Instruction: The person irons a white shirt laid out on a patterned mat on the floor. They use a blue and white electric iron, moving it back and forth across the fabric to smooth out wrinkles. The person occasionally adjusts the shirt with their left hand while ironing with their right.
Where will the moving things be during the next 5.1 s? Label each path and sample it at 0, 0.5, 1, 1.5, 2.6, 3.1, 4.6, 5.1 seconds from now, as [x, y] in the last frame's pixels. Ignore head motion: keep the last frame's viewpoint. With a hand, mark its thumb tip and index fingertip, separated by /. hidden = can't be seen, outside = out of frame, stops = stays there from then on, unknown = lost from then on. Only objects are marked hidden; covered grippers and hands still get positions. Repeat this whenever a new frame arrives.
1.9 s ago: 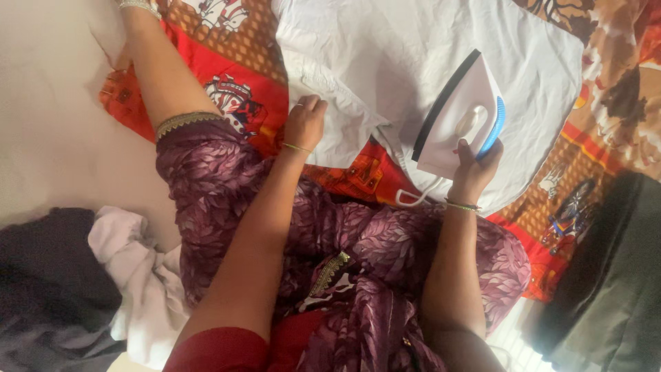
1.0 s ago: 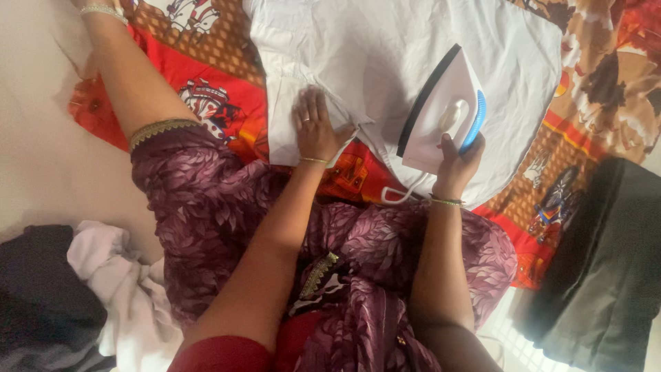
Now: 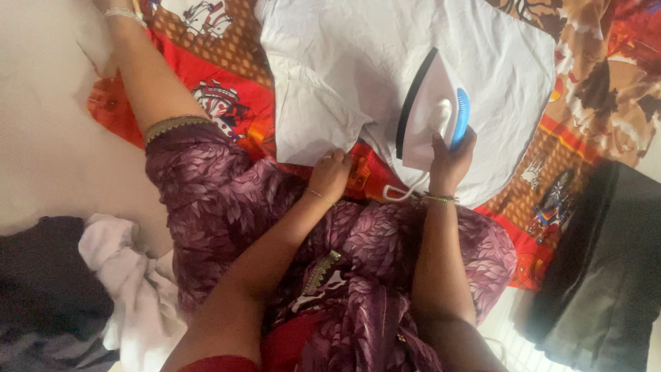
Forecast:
blue and white electric iron: [434, 112] [328, 106] [315, 105] [312, 110] [299, 129] [283, 119] [326, 127] [329, 109]
left hand: [344, 167]/[344, 161] [335, 194]/[324, 161] [340, 195]/[318, 165] [336, 198]/[325, 180] [350, 204]/[353, 203] [354, 202]/[360, 199] [332, 195]/[321, 175] [344, 193]/[329, 176]
right hand: [436, 134]/[459, 124] [338, 114]/[347, 91] [325, 113]/[334, 91] [318, 111]/[329, 96] [312, 133]/[315, 114] [297, 123]/[299, 103] [335, 139]/[348, 120] [341, 118]/[352, 102]

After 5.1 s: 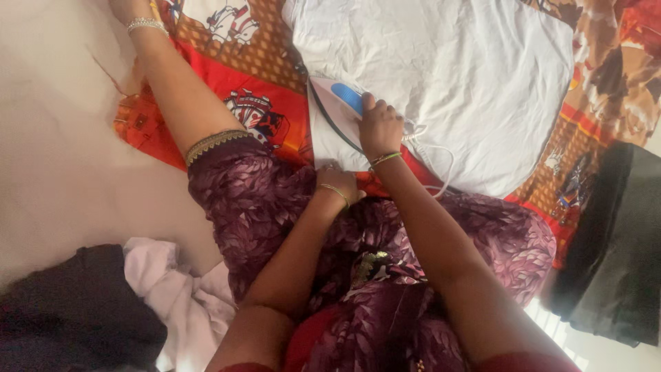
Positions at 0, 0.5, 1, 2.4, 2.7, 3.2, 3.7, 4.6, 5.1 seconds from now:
blue and white electric iron: [345, 111] [354, 135] [335, 111] [349, 139] [379, 124] [379, 102] [356, 113] [343, 110] [315, 55]
left hand: [364, 195]/[347, 178] [365, 195]/[353, 178] [366, 192]/[351, 183] [324, 150]/[318, 143] [324, 148]/[318, 143] [326, 148]/[319, 139] [331, 153]/[323, 144] [324, 156]/[323, 150] [326, 155]/[323, 153]
right hand: [358, 119]/[369, 103] [365, 149]/[377, 127] [344, 121]/[357, 102] [351, 145]/[370, 130] [382, 133]/[404, 123] [383, 111]/[405, 97] [360, 124]/[381, 115] [350, 120]/[370, 105] [318, 58]/[336, 48]

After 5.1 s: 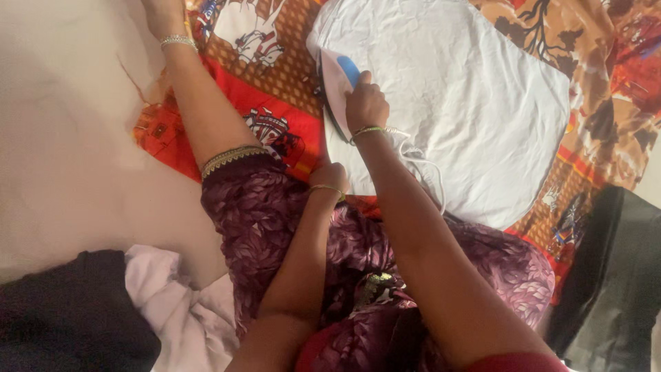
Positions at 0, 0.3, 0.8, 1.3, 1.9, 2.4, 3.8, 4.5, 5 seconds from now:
blue and white electric iron: [343, 88] [347, 115] [351, 121] [339, 88] [344, 115] [341, 100] hidden [603, 287] [592, 299]
left hand: [342, 181]/[338, 179] [342, 180]/[338, 175] [342, 184]/[340, 180] [343, 183]/[340, 177] [345, 194]/[339, 185] [343, 187]/[338, 182] [335, 192]/[329, 189] stops
right hand: [346, 91]/[364, 83] [350, 122]/[370, 112] [357, 130]/[377, 118] [342, 97]/[361, 85] [348, 121]/[368, 114] [347, 107]/[361, 100] outside [579, 289]/[597, 296] [562, 295]/[580, 305]

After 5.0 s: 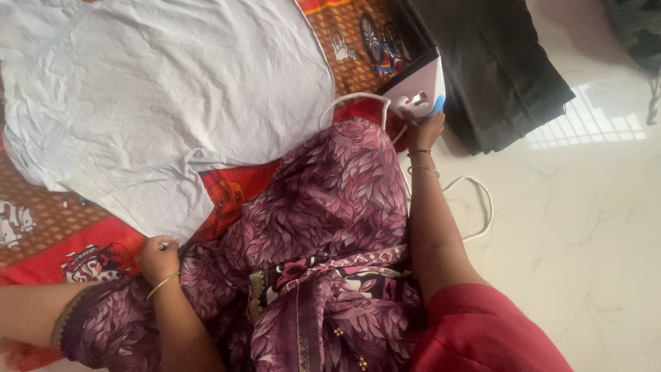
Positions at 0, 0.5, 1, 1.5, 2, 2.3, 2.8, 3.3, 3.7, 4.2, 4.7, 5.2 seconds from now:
white short-sleeved shirt: [170, 88] [170, 88] [170, 88] [170, 88] [170, 88] [170, 88] [174, 118] [172, 128] [175, 122] [169, 124] [145, 111] [157, 81]
left hand: [177, 240]/[170, 240] [177, 239]/[170, 239] [179, 244]/[172, 245] [179, 244]/[170, 244] [173, 247]/[168, 245] [174, 247]/[168, 248] [129, 253]/[122, 254] [83, 293]/[69, 298] [129, 264]/[122, 259] [151, 254]/[115, 269] [63, 247]/[70, 244] [14, 103]/[22, 107]
right hand: [403, 110]/[421, 102] [398, 119]/[415, 107] [400, 116]/[414, 101] [396, 126]/[414, 128] [294, 134]/[297, 120] [334, 121]/[343, 111] [281, 164]/[284, 160] [288, 158]/[290, 153] [300, 146]/[306, 138] [290, 137]/[301, 129] [290, 99]/[290, 93] [285, 49]/[280, 34]

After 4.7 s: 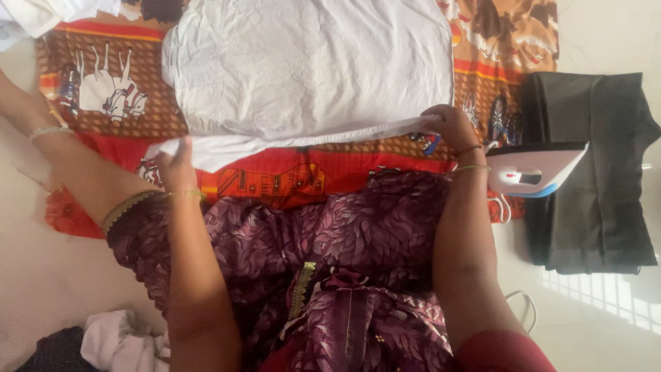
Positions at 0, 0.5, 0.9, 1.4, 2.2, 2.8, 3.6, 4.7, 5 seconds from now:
blue and white electric iron: [532, 169] [532, 169] [532, 169] [532, 169] [530, 86] [347, 73] [314, 81] [323, 83] [343, 83]
white short-sleeved shirt: [310, 70] [321, 52] [312, 56] [313, 50] [323, 42] [306, 44] [296, 45] [293, 46] [298, 43]
left hand: [185, 140]/[187, 140] [221, 11]/[220, 16] [187, 73]/[177, 80] [200, 90]/[188, 92] [232, 97]/[217, 81] [232, 101]/[210, 80] [180, 97]/[177, 105] [187, 97]/[183, 100] [190, 99]/[185, 98]
right hand: [424, 123]/[424, 118] [435, 82]/[437, 69] [430, 85]/[438, 86] [436, 85]/[441, 85] [537, 94]/[560, 92] [352, 83]/[365, 66] [327, 96]/[334, 78] [334, 94]/[341, 78] [354, 95]/[362, 80]

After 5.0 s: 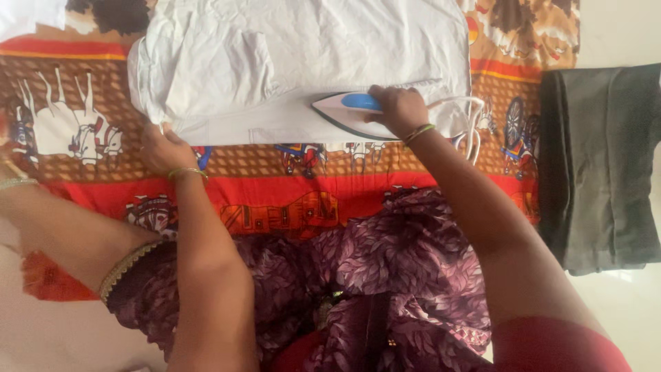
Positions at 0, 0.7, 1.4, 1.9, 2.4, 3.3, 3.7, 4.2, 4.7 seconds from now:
blue and white electric iron: [358, 113] [447, 111] [521, 148] [426, 115] [443, 108] [277, 116] [245, 119] [355, 107] [480, 113]
white short-sleeved shirt: [302, 64] [307, 69] [317, 69] [311, 67] [305, 69] [278, 73] [268, 73] [271, 70] [287, 83]
left hand: [167, 125]/[161, 124] [170, 124]/[166, 124] [172, 130]/[164, 128] [171, 122]/[158, 130] [168, 120]/[157, 129] [152, 120]/[146, 128] [152, 126]/[142, 127] [153, 127]/[144, 124] [155, 130]/[148, 126]
right hand: [365, 118]/[372, 100] [446, 119]/[468, 104] [518, 142]/[549, 148] [426, 124]/[452, 109] [437, 115]/[463, 104] [281, 121]/[290, 100] [252, 122]/[258, 98] [358, 110]/[372, 90] [480, 121]/[502, 97]

